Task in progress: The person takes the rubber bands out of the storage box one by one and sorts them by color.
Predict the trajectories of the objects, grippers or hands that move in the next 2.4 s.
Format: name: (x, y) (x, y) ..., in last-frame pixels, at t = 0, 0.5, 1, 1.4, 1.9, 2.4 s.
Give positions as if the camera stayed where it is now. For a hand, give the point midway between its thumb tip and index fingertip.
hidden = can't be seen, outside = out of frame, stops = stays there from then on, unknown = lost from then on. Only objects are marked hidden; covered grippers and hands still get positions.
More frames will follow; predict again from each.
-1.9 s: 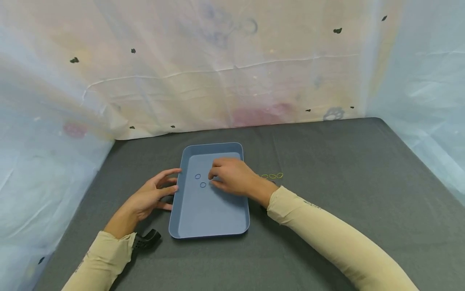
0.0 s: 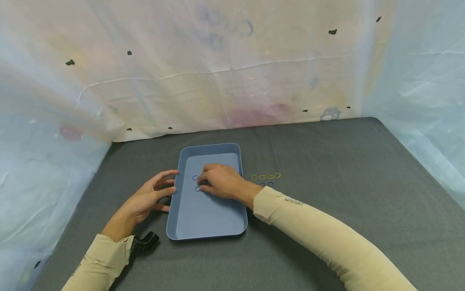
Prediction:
blue rubber band: (198, 188) (199, 189) (202, 188) (205, 188) (215, 189) (223, 190)
right hand: (195, 188) (196, 190) (198, 186) (202, 187) (213, 188) (222, 189)

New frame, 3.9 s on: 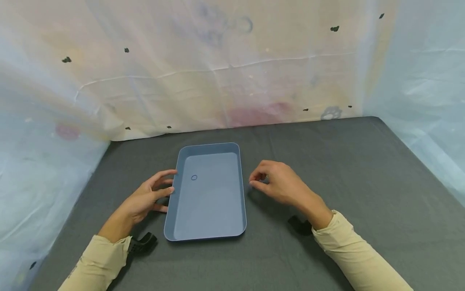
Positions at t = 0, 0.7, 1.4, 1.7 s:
blue rubber band: (251, 187) (258, 185) (270, 179) (273, 179)
right hand: (248, 185) (257, 184) (269, 178) (272, 177)

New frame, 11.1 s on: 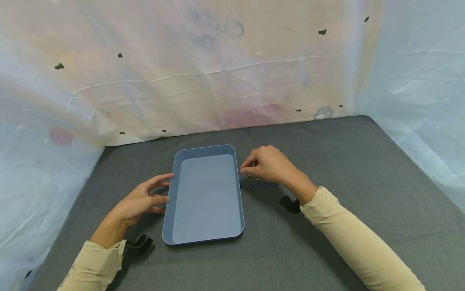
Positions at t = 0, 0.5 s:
blue rubber band: (240, 174) (253, 178)
right hand: (239, 173) (252, 178)

